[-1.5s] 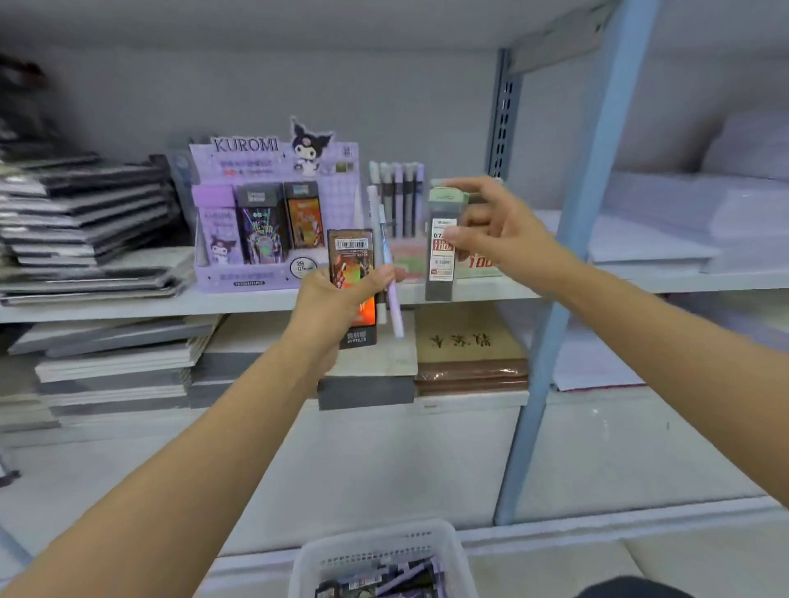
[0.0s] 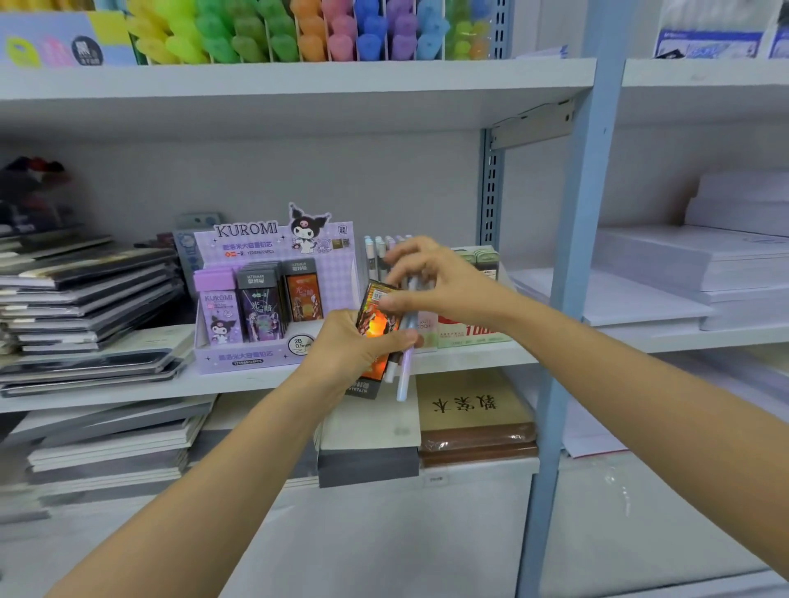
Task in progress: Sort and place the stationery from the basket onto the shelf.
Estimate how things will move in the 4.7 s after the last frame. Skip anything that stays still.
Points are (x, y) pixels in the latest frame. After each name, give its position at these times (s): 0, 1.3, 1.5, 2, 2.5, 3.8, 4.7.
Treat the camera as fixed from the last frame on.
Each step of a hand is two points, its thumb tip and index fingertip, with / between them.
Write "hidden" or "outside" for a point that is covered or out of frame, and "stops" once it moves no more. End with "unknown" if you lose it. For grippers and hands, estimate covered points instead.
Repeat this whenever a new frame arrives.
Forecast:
orange holographic lead case: (374, 335) (314, 367) (309, 304) (313, 276) (308, 283) (298, 284) (298, 284)
grey pen with white cap: (392, 367) hidden hidden (241, 301) (235, 305) (300, 276) (365, 297)
blue and lilac pen: (408, 345) (242, 321) (225, 322) (231, 324) (225, 326) (245, 311) (312, 291)
left hand: (416, 338)/(409, 341) (285, 331)/(270, 351) (255, 322)/(261, 334) (247, 331)/(266, 332) (241, 332)/(262, 331) (267, 308)/(293, 322) (350, 296)/(355, 298)
right hand: (378, 298)/(378, 290) (285, 336)/(274, 299) (302, 276)/(301, 255) (309, 254)/(308, 240) (295, 264)/(291, 251) (328, 239)/(322, 235) (376, 263)/(367, 264)

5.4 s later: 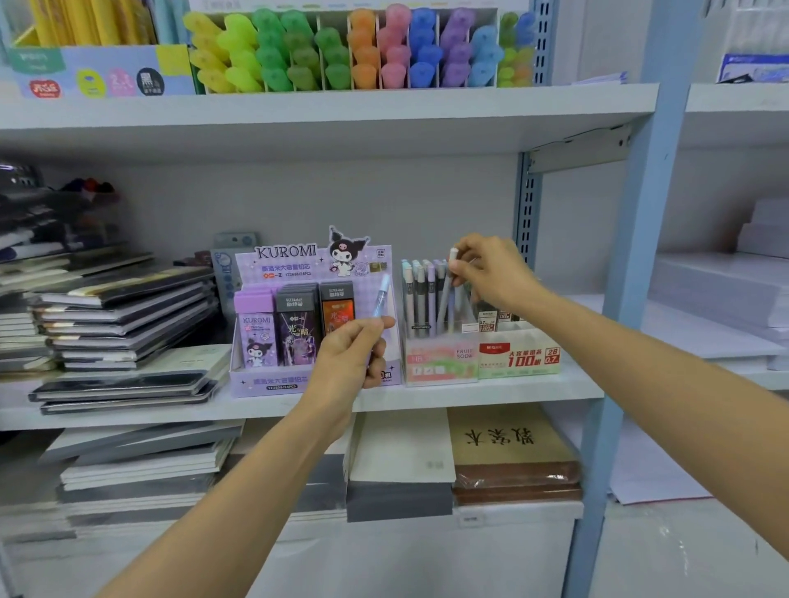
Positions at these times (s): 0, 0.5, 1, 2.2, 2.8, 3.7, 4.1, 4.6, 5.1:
blue and lilac pen: (380, 306) (393, 294) (393, 292) (386, 286) (473, 240) (459, 294) (460, 293) (452, 303) (448, 312)
left hand: (375, 324)/(396, 323) (386, 311)/(406, 311) (386, 310)/(405, 309) (386, 293)/(388, 285) (442, 359)/(443, 309) (422, 368)/(431, 317) (425, 368)/(433, 314) (424, 369)/(434, 315) outside/(356, 580)
right hand: (451, 262)/(449, 260) (452, 259)/(451, 260) (433, 264)/(441, 257) (449, 301)/(443, 298) (521, 209)/(514, 206) (461, 261)/(456, 254) (464, 257)/(462, 254) (451, 267)/(449, 256) (355, 569)/(360, 579)

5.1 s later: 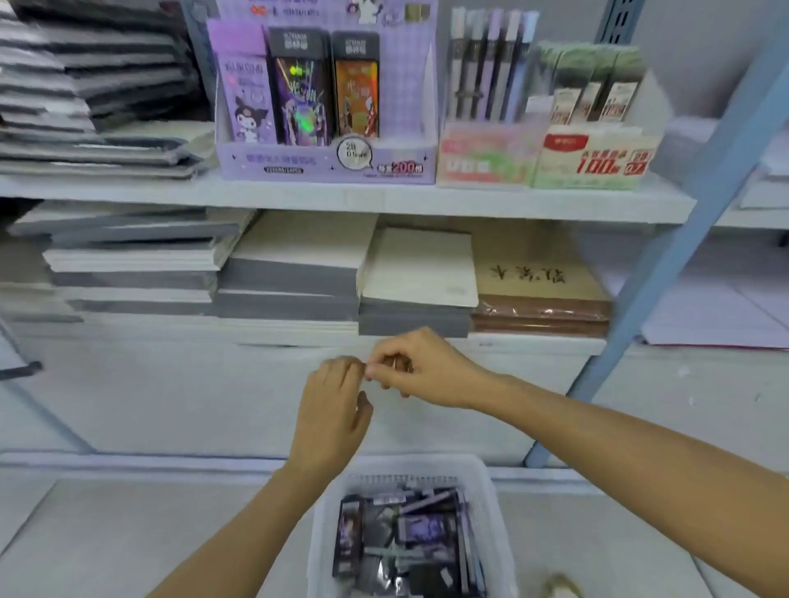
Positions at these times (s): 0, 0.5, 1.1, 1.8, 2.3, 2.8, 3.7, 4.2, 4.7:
light blue pen: (394, 552) (394, 552) (395, 550) (388, 523) (349, 540) (349, 483) (289, 465) (255, 408) (212, 215)
orange holographic lead case: hidden hidden hidden hidden (423, 573) (375, 467) (354, 371) (352, 281) outside
dark illustrated lead case: hidden hidden hidden hidden hidden (362, 466) (282, 362) (281, 269) (217, 50)
left hand: (356, 401)/(367, 379) (344, 552)/(344, 515) (346, 557)/(345, 528) (392, 536)/(388, 557) (361, 530)/(356, 557) (383, 473)/(381, 479) (311, 341)/(322, 362) (347, 283)/(336, 285) (284, 65)/(289, 92)
right hand: (369, 366)/(372, 375) (418, 560)/(423, 532) (415, 553)/(417, 554) (391, 508)/(388, 514) (422, 585)/(416, 558) (377, 451)/(373, 443) (371, 352)/(368, 358) (356, 227)/(352, 220) outside

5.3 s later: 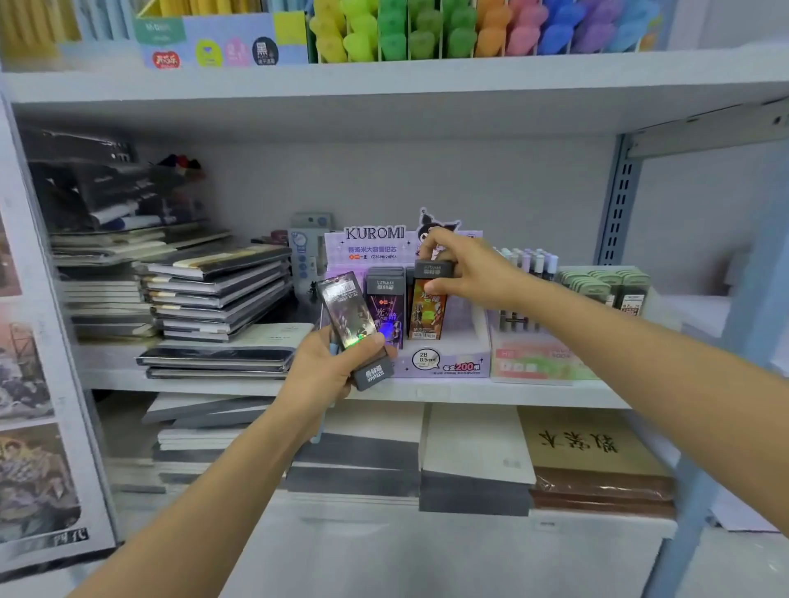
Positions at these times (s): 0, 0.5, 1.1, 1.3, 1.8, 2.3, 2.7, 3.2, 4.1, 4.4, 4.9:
light blue pen: (319, 425) (336, 346) (321, 375) (360, 325) (360, 331) (360, 343) (358, 342) (408, 381) (447, 350) (451, 352) (461, 348)
grey pen with white cap: hidden hidden (331, 314) (381, 304) (376, 313) (374, 321) (376, 318) (447, 308) (523, 287) (517, 283) (525, 295)
orange holographic lead case: (429, 300) (426, 305) (449, 302) (449, 302) (449, 302) hidden hidden hidden hidden hidden hidden
dark illustrated lead case: (354, 329) (373, 334) (413, 326) (431, 381) (464, 273) (432, 305) (422, 307) (432, 297) stops
left hand: (380, 334)/(375, 335) (393, 343)/(382, 358) (374, 328)/(356, 331) (415, 332)/(406, 327) (381, 326)/(396, 336) (376, 336)/(392, 342) (377, 335)/(393, 340) (449, 326)/(474, 335) (461, 323)/(483, 326) (468, 321)/(484, 317) (479, 318)/(477, 333)
right hand: (425, 288)/(425, 264) (419, 267)/(415, 253) (458, 322)/(450, 317) (439, 338)/(426, 313) (479, 248)/(482, 230) (434, 283)/(431, 269) (422, 292)/(418, 262) (458, 288)/(441, 274) (528, 244)/(535, 246) (507, 250)/(516, 244) (503, 245)/(502, 235)

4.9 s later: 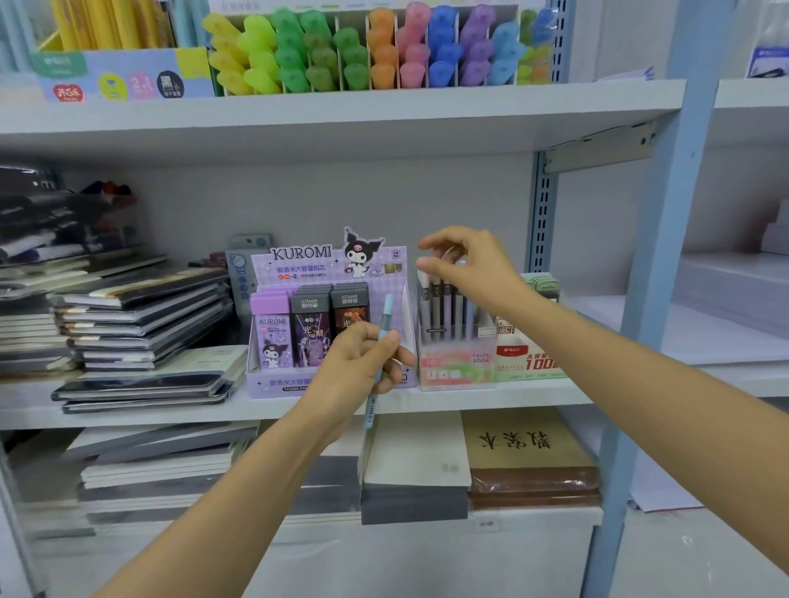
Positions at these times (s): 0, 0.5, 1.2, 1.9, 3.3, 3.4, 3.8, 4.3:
light blue pen: (378, 360) (437, 309) (453, 294) (440, 306) hidden hidden hidden hidden
left hand: (394, 331)/(394, 344) (426, 327)/(434, 331) (425, 365)/(430, 314) (423, 366)/(430, 313) outside outside outside outside
right hand: (416, 260)/(417, 250) (460, 273)/(448, 270) (460, 252)/(459, 255) (434, 268)/(440, 275) outside outside outside outside

